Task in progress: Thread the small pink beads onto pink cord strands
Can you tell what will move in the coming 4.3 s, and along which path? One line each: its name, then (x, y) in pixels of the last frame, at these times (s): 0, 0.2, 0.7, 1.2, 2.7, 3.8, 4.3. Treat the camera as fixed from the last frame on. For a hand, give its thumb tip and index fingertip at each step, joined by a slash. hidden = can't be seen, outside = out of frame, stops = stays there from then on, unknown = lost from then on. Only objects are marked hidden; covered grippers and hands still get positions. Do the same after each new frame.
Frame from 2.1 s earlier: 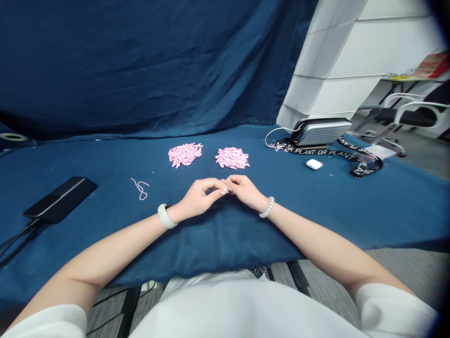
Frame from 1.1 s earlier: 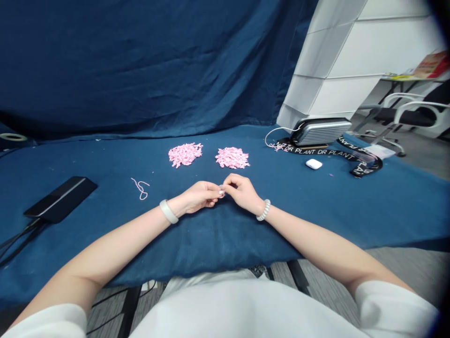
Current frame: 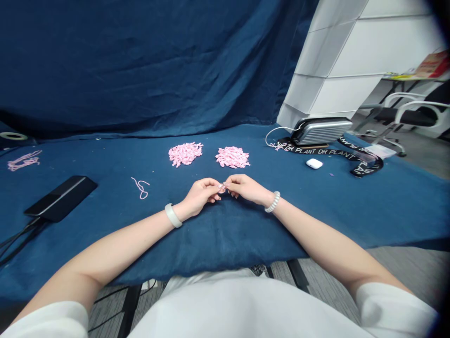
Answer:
pink cord strand: (223, 189) (221, 187) (220, 189) (219, 188) (224, 185) (237, 176) (246, 172)
left hand: (223, 187)/(221, 189) (222, 186)/(220, 188) (221, 185)/(219, 187) (222, 185)/(219, 187) (221, 183)/(217, 181) (225, 192)/(228, 187) (226, 196)/(230, 196)
right hand: (224, 185)/(226, 192) (225, 184)/(225, 189) (223, 189)/(223, 191) (225, 186)/(225, 189) (226, 178)/(232, 190) (253, 153)/(251, 166) (261, 148)/(255, 162)

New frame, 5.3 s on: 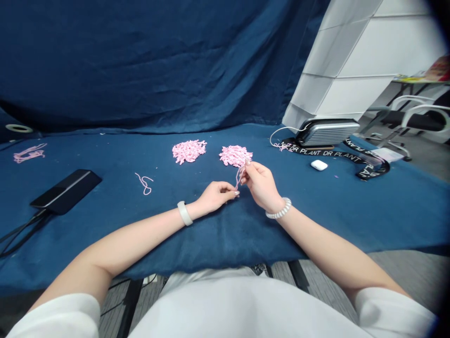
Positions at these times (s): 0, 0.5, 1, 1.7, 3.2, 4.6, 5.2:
pink cord strand: (238, 178) (239, 186) (239, 185) (240, 184) (243, 184) (236, 193) (229, 186)
left hand: (240, 193)/(238, 195) (241, 200)/(237, 206) (241, 201)/(237, 206) (241, 202)/(236, 206) (239, 205)/(238, 210) (238, 203)/(242, 206) (229, 185)/(229, 177)
right hand: (246, 161)/(244, 175) (249, 159)/(248, 169) (249, 161)/(247, 168) (249, 160)/(250, 166) (249, 161)/(250, 167) (236, 199)/(242, 203) (229, 183)/(234, 192)

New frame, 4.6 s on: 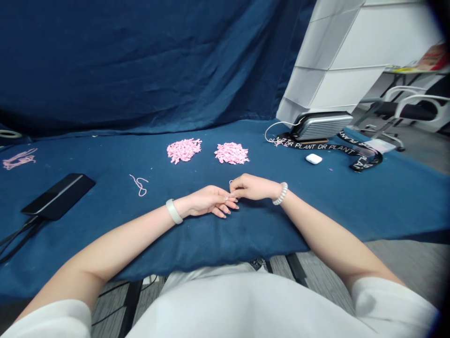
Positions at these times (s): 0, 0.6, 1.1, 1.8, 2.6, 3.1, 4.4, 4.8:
pink cord strand: (231, 191) (223, 184) (220, 187) (216, 180) (221, 201) (221, 204) (219, 202) (222, 197)
left hand: (233, 201)/(237, 203) (224, 183)/(224, 175) (221, 180)/(222, 181) (213, 168)/(209, 175) (224, 179)/(218, 186) (229, 187)/(222, 193) (224, 183)/(221, 186) (225, 183)/(220, 187)
right hand: (231, 196)/(238, 200) (223, 181)/(229, 189) (219, 183)/(223, 190) (217, 186)/(220, 193) (222, 204)/(230, 207) (228, 200)/(233, 204) (223, 203)/(230, 203) (228, 197)/(233, 193)

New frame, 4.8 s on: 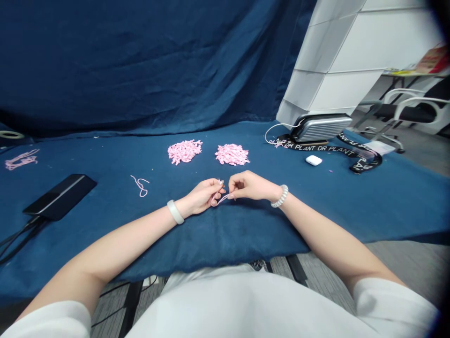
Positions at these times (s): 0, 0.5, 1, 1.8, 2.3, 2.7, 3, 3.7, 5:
left hand: (226, 184)/(221, 188) (227, 187)/(221, 190) (227, 188)/(223, 190) (230, 195)/(227, 197) stops
right hand: (229, 198)/(233, 194) (230, 190)/(223, 189) (228, 186)/(230, 180) (227, 183)/(227, 178) (227, 189)/(222, 189) (225, 190)/(219, 189) (223, 191)/(215, 188) (222, 192)/(222, 195) (227, 181)/(226, 187)

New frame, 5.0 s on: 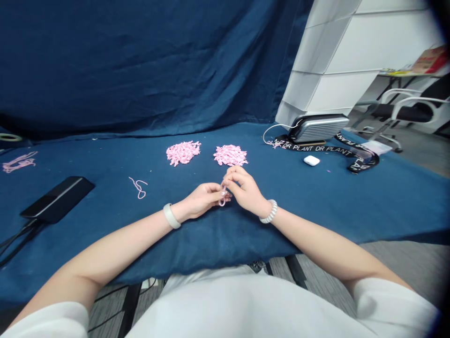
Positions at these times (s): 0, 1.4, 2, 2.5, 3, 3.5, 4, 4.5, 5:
pink cord strand: (223, 197) (228, 187) (230, 197) (232, 198) hidden hidden hidden (222, 187) (223, 185)
left hand: (228, 194)/(225, 196) (227, 193)/(226, 195) (227, 204)/(228, 205) (229, 208)/(229, 211) (233, 212)/(230, 210) (232, 211)/(231, 208) (230, 211)/(229, 210) (233, 212)/(231, 210) (229, 205)/(234, 204)
right hand: (225, 182)/(224, 188) (228, 174)/(230, 177) (225, 180)/(229, 184) (220, 184)/(227, 189) (220, 186)/(225, 189) (220, 186)/(224, 191) (218, 185)/(221, 190) (221, 186)/(221, 191) (226, 182)/(224, 187)

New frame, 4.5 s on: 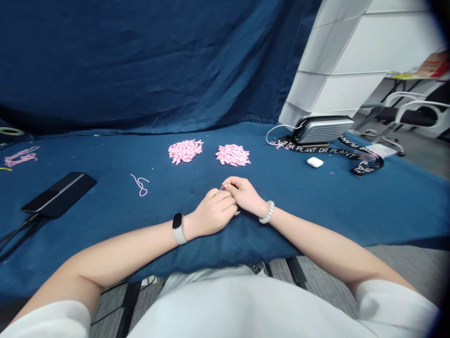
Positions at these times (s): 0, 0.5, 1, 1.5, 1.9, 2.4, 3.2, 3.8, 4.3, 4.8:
pink cord strand: (224, 187) (226, 185) (222, 181) (224, 183) (225, 186) (226, 194) (227, 193) (227, 190) (230, 197) (229, 190)
left hand: (235, 213)/(232, 210) (231, 205)/(236, 205) (223, 188)/(224, 187) (221, 182)/(223, 183) (226, 184)/(226, 187) (229, 193)/(227, 193) (230, 192)/(226, 193) (228, 190)/(223, 192) (230, 199)/(230, 201) (228, 192)/(225, 194)
right hand: (224, 186)/(222, 191) (228, 182)/(226, 187) (229, 185)/(229, 186) (229, 179)/(229, 184) (230, 177)/(228, 183) (225, 185)/(224, 190) (222, 183)/(228, 194) (224, 177)/(230, 189) (223, 189)/(231, 197) (225, 179)/(232, 188)

